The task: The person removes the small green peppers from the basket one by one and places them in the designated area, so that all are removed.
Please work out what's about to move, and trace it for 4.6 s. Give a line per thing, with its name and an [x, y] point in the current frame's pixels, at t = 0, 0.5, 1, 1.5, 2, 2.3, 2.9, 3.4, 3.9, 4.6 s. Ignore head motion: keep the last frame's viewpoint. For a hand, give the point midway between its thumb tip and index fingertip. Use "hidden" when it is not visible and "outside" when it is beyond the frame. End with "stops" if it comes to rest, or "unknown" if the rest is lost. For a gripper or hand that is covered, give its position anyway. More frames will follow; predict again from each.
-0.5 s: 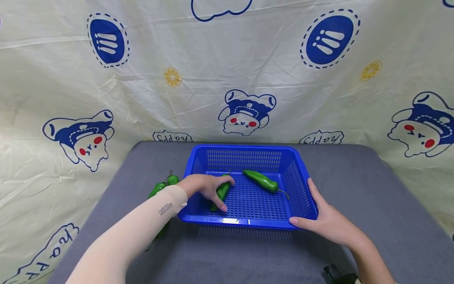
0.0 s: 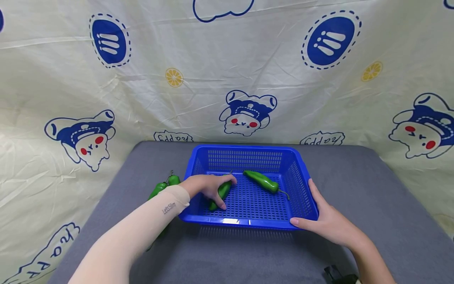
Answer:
green pepper: [221, 193] [220, 195] [224, 187] [223, 180] [202, 169] [187, 164] [166, 165] [164, 174] [170, 186] [177, 195]
left hand: [240, 194] [237, 195] [239, 188] [241, 179] [220, 167] [205, 161] [184, 161] [181, 169] [187, 182] [197, 187]

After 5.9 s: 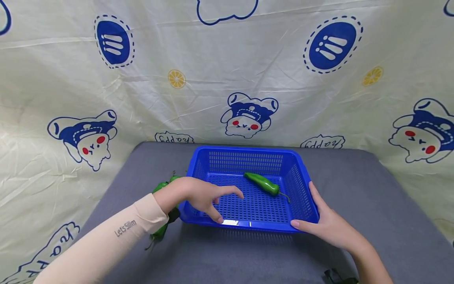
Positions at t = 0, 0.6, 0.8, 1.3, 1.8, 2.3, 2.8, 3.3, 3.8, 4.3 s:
left hand: [242, 206] [236, 211] [237, 213] [242, 212] [239, 197] [248, 185] [268, 176] [274, 170] [279, 172] [279, 177]

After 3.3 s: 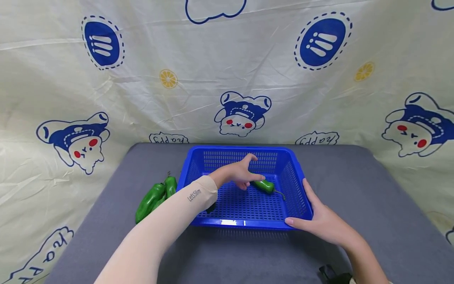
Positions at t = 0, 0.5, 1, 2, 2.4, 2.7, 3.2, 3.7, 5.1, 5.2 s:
green pepper: [260, 185] [260, 185] [264, 186] [260, 194] [261, 185] [262, 175] [265, 168] [261, 159] [150, 161] [143, 162]
left hand: [268, 168] [273, 170] [273, 175] [275, 190] [276, 187] [277, 179] [280, 166] [277, 157] [168, 154] [162, 156]

